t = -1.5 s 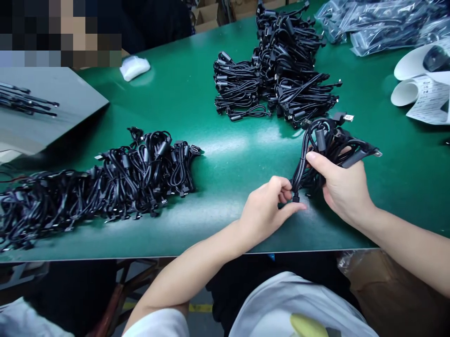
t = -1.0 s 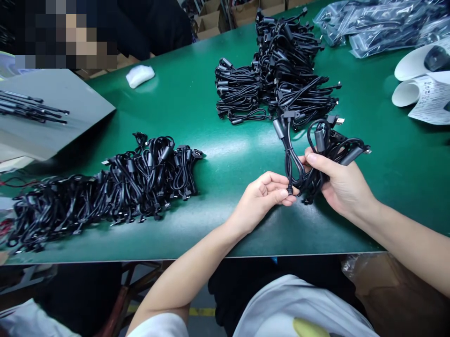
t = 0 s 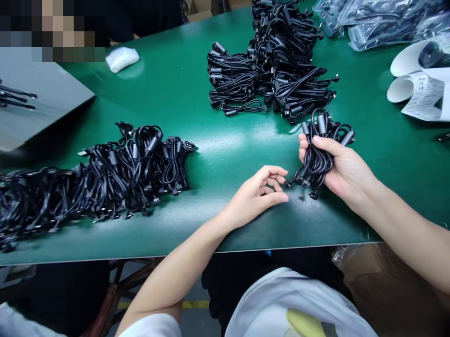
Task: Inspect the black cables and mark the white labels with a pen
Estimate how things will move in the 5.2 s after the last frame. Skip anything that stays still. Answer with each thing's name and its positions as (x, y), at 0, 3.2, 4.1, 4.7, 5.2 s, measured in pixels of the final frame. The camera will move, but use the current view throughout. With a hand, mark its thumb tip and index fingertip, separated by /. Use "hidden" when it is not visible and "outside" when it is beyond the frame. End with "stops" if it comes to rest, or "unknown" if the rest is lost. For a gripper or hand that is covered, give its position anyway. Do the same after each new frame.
long heap of black cables: (91, 183) (64, 188) (104, 182) (133, 171) (133, 171)
right hand: (309, 140)/(307, 135) (183, 153)/(191, 158) (239, 162)/(245, 168) (226, 175)/(236, 162) unknown

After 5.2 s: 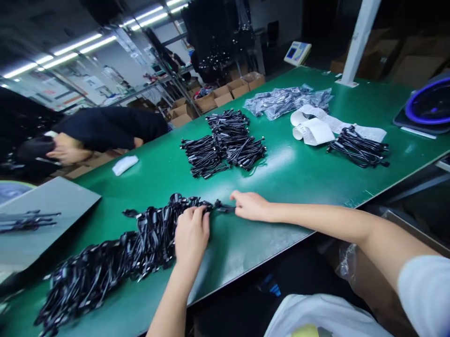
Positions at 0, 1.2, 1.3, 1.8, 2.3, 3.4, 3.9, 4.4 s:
single coiled black cable: hidden (242, 200) (243, 201) (249, 176) (251, 179) hidden hidden hidden
white label strip: (320, 127) (320, 127) (320, 127) (320, 127) (320, 127) (320, 127) (320, 127) (311, 109)
left hand: (212, 212)/(213, 207) (233, 193)/(236, 197) (235, 193)/(237, 198) (254, 206)/(252, 201) (258, 209)/(255, 208) (258, 209)/(262, 207) (270, 209)/(267, 206) (276, 201)/(277, 199)

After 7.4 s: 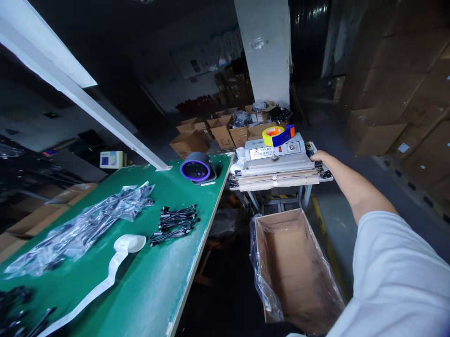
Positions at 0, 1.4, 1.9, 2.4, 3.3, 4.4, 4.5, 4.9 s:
black and blue pen: hidden hidden hidden (224, 189) hidden outside outside outside
blue pen cap: hidden hidden hidden (216, 217) outside outside outside outside

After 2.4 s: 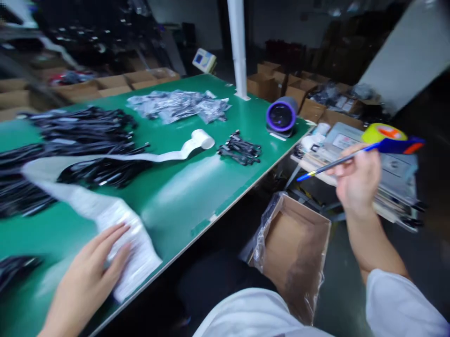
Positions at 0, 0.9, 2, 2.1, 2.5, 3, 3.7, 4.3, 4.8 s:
white label strip: (77, 173) (32, 182) (43, 184) (42, 187) (50, 192) (48, 192) (48, 192) (48, 192) (50, 196)
black and blue pen: (341, 161) hidden (147, 207) (146, 210) (146, 212) (146, 211) (148, 210) (148, 210) (152, 207)
blue pen cap: (304, 178) (91, 316) (128, 246) (129, 244) (131, 248) (132, 251) (132, 251) (132, 252) (127, 253)
left hand: (133, 250)/(135, 222) (76, 327)/(96, 316) (138, 251)/(131, 230) (138, 251)/(130, 230) (135, 247)/(134, 231) (136, 250)/(137, 233) (136, 251)/(138, 233) (136, 251)/(138, 233) (132, 249)/(139, 232)

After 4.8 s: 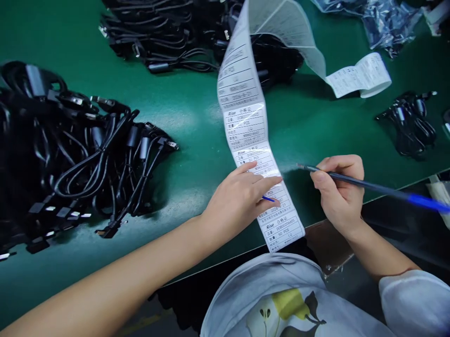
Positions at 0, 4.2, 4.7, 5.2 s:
white label strip: (240, 75) (283, 82) stops
black and blue pen: (373, 186) (381, 148) (322, 136) (308, 128)
blue pen cap: (268, 198) (361, 166) (310, 147) (294, 146)
clear labelled plastic bag: hidden (447, 217) (407, 142) (381, 183)
left hand: (279, 200)/(279, 181) (429, 196)/(361, 163) (359, 164)/(330, 149) (326, 162)/(312, 152)
right hand: (316, 172)/(321, 172) outside outside outside

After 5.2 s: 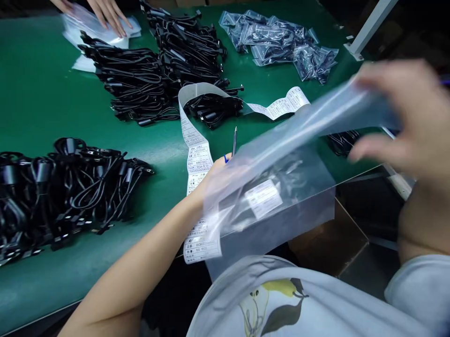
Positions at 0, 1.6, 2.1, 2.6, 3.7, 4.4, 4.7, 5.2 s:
white label strip: (190, 126) (190, 126) (190, 126) (190, 126) (190, 126) (143, 155) (147, 152) (152, 150)
black and blue pen: (234, 146) hidden (226, 165) (247, 160) (231, 200) (238, 206) (247, 216) (253, 199)
blue pen cap: (226, 160) hidden (224, 175) (239, 176) (202, 184) (200, 199) (210, 214) (211, 228)

